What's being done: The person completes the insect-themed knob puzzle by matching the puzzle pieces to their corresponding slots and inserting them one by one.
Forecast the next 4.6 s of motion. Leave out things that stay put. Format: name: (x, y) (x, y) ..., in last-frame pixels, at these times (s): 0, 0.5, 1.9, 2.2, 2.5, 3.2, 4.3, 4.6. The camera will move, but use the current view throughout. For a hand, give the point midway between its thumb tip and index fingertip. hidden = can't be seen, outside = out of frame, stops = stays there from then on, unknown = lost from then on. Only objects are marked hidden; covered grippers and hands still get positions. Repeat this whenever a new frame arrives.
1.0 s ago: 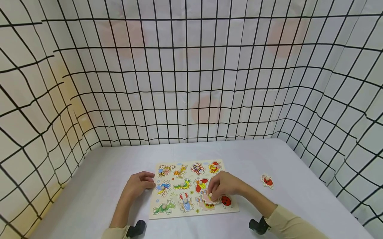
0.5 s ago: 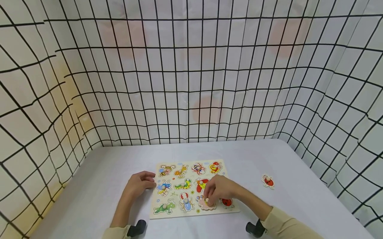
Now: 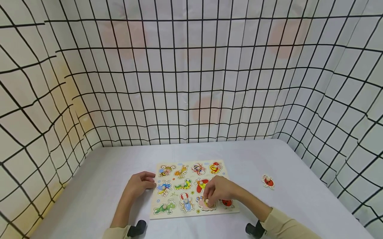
right hand: (208, 201) (209, 202) (210, 200) (215, 192) (222, 183) (243, 173) (266, 169) (268, 173)

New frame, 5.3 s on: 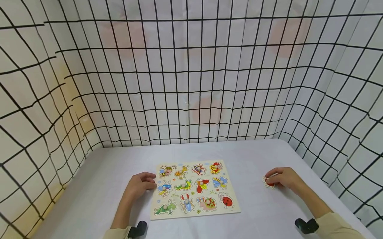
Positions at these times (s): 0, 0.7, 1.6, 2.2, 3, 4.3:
red ladybug puzzle piece: (269, 181) (269, 181) (268, 181) (259, 181) (244, 187) (227, 199)
right hand: (268, 179) (269, 180) (268, 179) (260, 178) (243, 185) (228, 195)

